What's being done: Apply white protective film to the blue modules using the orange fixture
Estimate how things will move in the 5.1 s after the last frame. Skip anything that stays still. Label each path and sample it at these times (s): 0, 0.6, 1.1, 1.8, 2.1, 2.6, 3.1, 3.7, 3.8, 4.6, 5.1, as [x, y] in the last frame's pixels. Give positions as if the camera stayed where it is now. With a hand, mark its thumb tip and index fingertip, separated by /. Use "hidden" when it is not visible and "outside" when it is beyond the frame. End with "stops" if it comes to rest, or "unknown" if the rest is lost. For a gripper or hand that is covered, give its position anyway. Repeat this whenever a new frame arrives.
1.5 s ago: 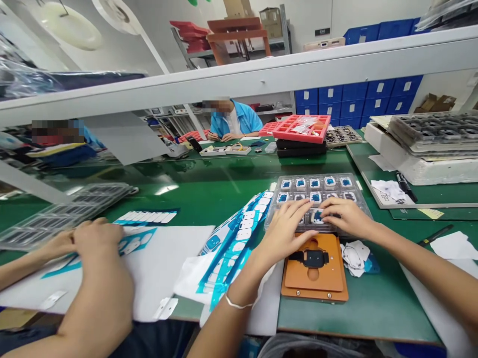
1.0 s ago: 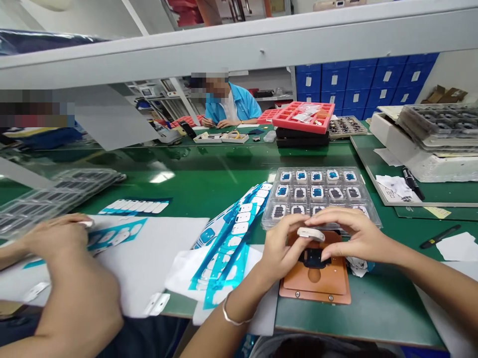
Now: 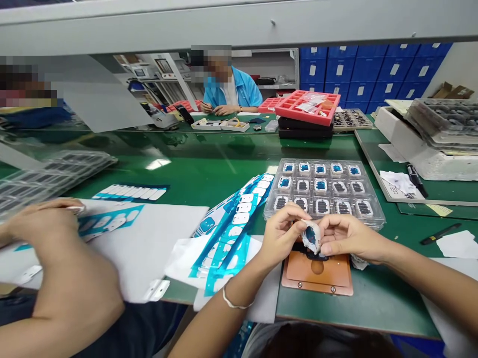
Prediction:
white-framed blue watch module: [311, 237] [316, 248] [317, 248] [318, 248] [321, 247] [321, 247] [321, 247] [319, 243] [320, 233] [319, 239] [321, 242]
left hand: [306, 225]/[309, 223] [283, 209]/[304, 215] [292, 210]/[308, 222] [312, 238]/[318, 240] [341, 265]/[353, 219] [364, 279]/[382, 242] [291, 211]/[321, 183] [294, 248]/[314, 211] [311, 281]/[313, 216] [332, 281]/[318, 219] [333, 283]/[325, 224]
right hand: [318, 253]/[322, 239] [319, 258]/[315, 245] [320, 259]/[315, 251] [327, 255]/[319, 218] [346, 224]/[336, 178] [364, 221]/[357, 179] [350, 228]/[345, 210] [317, 256]/[321, 238] [320, 244]/[325, 230] [329, 233]/[321, 232] [327, 238]/[322, 238]

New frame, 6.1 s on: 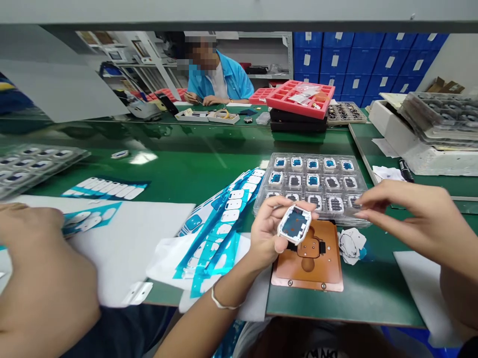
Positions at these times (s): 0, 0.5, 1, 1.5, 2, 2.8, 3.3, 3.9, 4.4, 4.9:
white-framed blue watch module: [294, 225] [300, 239] [313, 249] [312, 254] stops
small peel-off film liner: [356, 210] [349, 232] hidden hidden hidden hidden hidden hidden hidden hidden
left hand: [283, 254]/[289, 207] [293, 304]/[291, 225] [299, 289]/[325, 228] [296, 289]/[329, 231] [303, 292]/[332, 232] [287, 282]/[325, 231] [291, 282]/[326, 229] [292, 283]/[328, 230] [292, 287]/[328, 229] [298, 287]/[334, 231]
right hand: [362, 214]/[361, 213] [353, 224]/[350, 234] [329, 239]/[321, 239] [324, 244]/[324, 248] [321, 248]/[327, 250] [321, 251]/[327, 248] [321, 249]/[329, 248] stops

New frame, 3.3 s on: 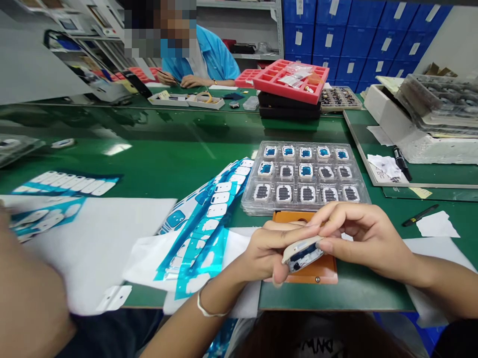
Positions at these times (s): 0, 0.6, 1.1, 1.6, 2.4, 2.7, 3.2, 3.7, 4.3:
left hand: [280, 289]/[321, 226] [282, 291]/[323, 227] [282, 295]/[324, 227] [288, 295]/[330, 229] [295, 302]/[333, 230] [295, 301]/[333, 231] [298, 298]/[332, 231] [301, 304]/[332, 231] [311, 314]/[336, 232]
right hand: [315, 248]/[324, 247] [314, 249]/[322, 248] [315, 249]/[323, 249] [314, 251]/[326, 250] [312, 256]/[329, 251] [311, 257]/[330, 251] [311, 259]/[334, 250] [309, 258]/[336, 245] [303, 267]/[336, 245]

